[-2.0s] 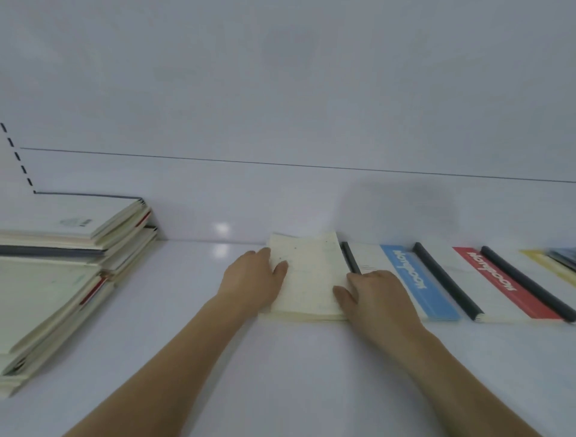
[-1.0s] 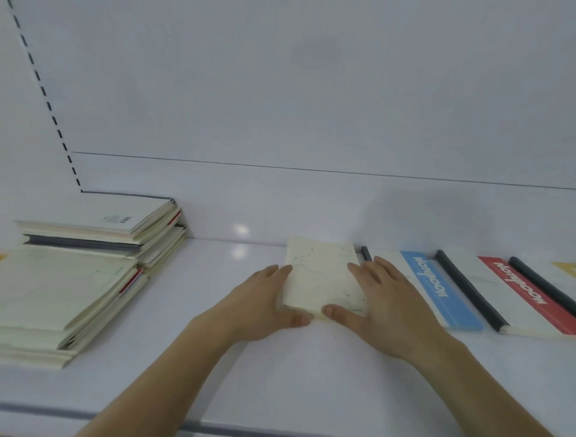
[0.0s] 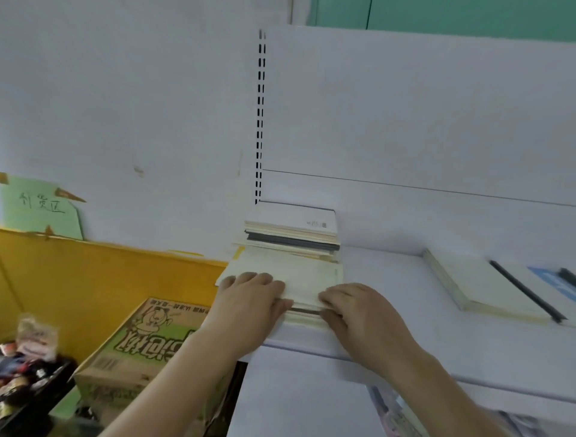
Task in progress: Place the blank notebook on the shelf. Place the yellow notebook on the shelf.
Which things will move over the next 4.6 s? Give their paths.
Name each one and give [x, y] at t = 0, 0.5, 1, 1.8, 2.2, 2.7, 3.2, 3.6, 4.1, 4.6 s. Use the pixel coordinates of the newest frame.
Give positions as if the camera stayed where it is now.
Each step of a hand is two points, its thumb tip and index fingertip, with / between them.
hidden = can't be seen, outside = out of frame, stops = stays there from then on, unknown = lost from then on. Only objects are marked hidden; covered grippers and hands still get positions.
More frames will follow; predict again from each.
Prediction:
cream blank notebooks: [286, 273] [287, 240] [256, 264] [320, 234] [407, 261] [493, 266] [480, 278] [481, 278] stops
left hand: [293, 295]/[284, 283] [308, 255]/[300, 239] [227, 270]/[228, 238] [307, 254]/[306, 234] [388, 272]/[380, 239] [473, 264]/[455, 244] [508, 278]/[458, 258] [497, 302]/[466, 268] [452, 261]/[434, 250] [301, 269]/[275, 264]
right hand: [320, 308]/[316, 298] [314, 303]/[315, 285] [327, 319]/[319, 308] [309, 319]/[316, 277] [447, 301]/[473, 272] [546, 290]/[558, 261] [523, 292]/[521, 285] [527, 306]/[532, 304] [488, 293]/[470, 269] [337, 294]/[337, 262]

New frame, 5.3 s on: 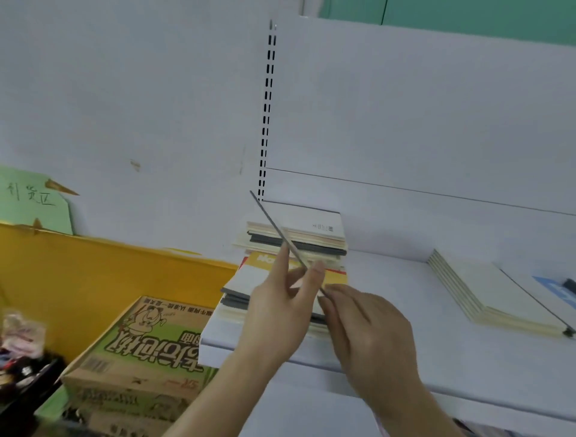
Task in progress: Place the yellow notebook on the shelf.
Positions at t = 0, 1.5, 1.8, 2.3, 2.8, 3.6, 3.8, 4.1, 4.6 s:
yellow-striped notebooks: [288, 245] [393, 278] outside outside outside outside outside outside outside
left hand: [319, 261]/[299, 243] [369, 286]/[380, 262] outside outside outside outside outside outside outside
right hand: [330, 297]/[330, 294] [439, 335]/[459, 293] outside outside outside outside outside outside outside

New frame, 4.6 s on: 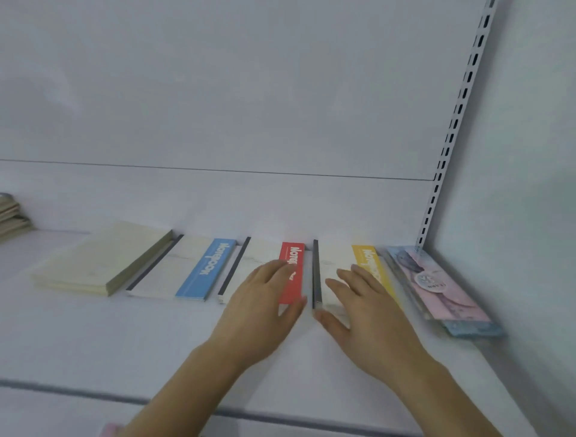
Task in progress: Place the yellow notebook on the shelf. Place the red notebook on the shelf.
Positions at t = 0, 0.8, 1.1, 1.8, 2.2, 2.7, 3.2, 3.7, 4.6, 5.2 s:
red-striped notebooks: outside outside outside outside outside outside outside outside outside [242, 289]
left hand: [308, 290]/[298, 254] outside outside outside outside outside outside outside outside [189, 354]/[208, 257]
right hand: [318, 306]/[327, 278] outside outside outside outside outside outside outside outside [206, 357]/[267, 306]

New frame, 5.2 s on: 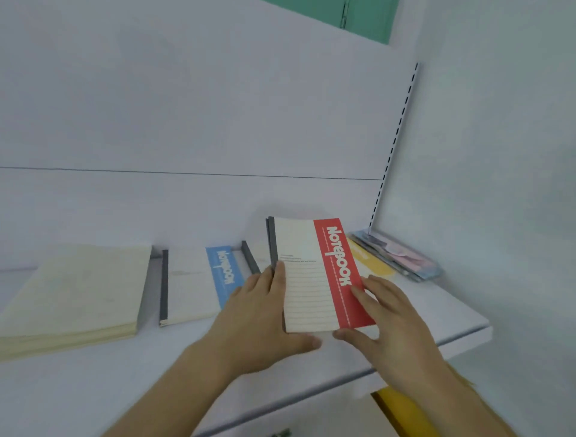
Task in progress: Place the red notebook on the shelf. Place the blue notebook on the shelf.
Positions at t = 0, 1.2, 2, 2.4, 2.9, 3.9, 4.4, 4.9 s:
red-striped notebooks: [320, 275] [284, 267] [289, 260] stops
left hand: [323, 332]/[295, 253] [284, 293]/[267, 287] [267, 282]/[247, 259] outside unknown
right hand: [333, 331]/[350, 281] [310, 289]/[311, 272] [300, 296]/[292, 266] outside/[71, 358] unknown

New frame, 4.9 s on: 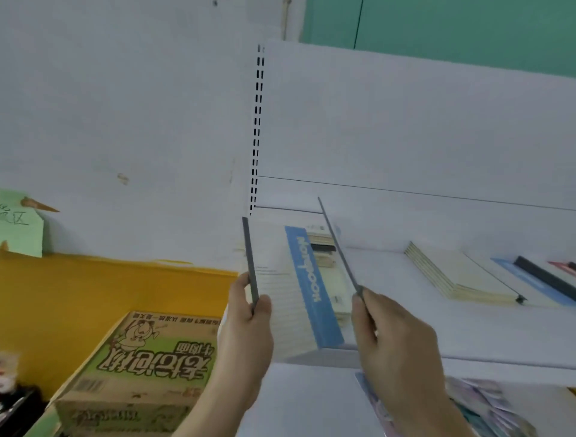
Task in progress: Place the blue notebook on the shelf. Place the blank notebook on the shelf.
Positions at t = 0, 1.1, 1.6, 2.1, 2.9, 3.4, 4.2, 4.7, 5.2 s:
blue-striped notebooks: [290, 287] outside [569, 287] [533, 283] [524, 279] stops
cream speckled blank notebooks: [338, 293] [338, 293] [338, 293] [338, 293] [338, 293] [338, 293] [311, 284] [330, 254] [321, 256]
left hand: [262, 290]/[260, 270] outside outside/[547, 278] [547, 307]/[507, 293] [557, 288]/[532, 270] [465, 319]/[434, 289] [326, 291]/[298, 289] [303, 269]/[279, 236] [295, 274]/[289, 256]
right hand: [362, 298]/[359, 308] outside outside outside/[555, 296] outside/[556, 301] [530, 341]/[474, 303] [338, 309]/[330, 296] [374, 256]/[361, 253] [378, 278]/[359, 275]

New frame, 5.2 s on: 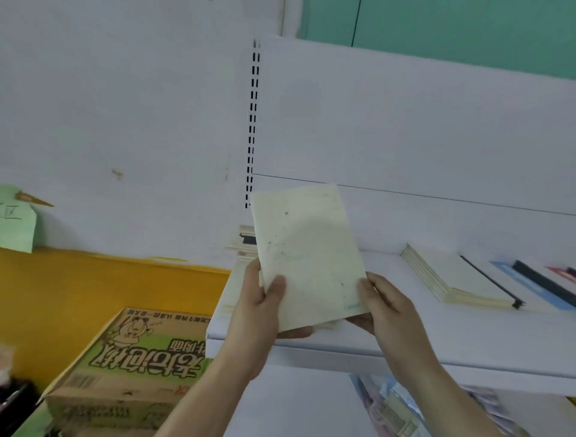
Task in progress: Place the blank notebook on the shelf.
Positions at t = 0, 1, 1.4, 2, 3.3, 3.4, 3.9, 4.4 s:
cream speckled blank notebooks: [309, 256] [295, 268] [369, 292] [422, 281] [387, 275] stops
left hand: [280, 274]/[275, 256] [264, 285]/[265, 263] [347, 298]/[342, 277] [406, 283]/[403, 262] [395, 299]/[368, 279] [393, 298]/[368, 279] [379, 288]/[367, 280] [377, 289]/[369, 284]
right hand: [365, 279]/[346, 276] [423, 266]/[409, 266] [431, 315]/[422, 338] [459, 301]/[472, 273] [416, 292]/[425, 290] [412, 294]/[420, 288] [410, 291]/[420, 296] [418, 291]/[412, 292]

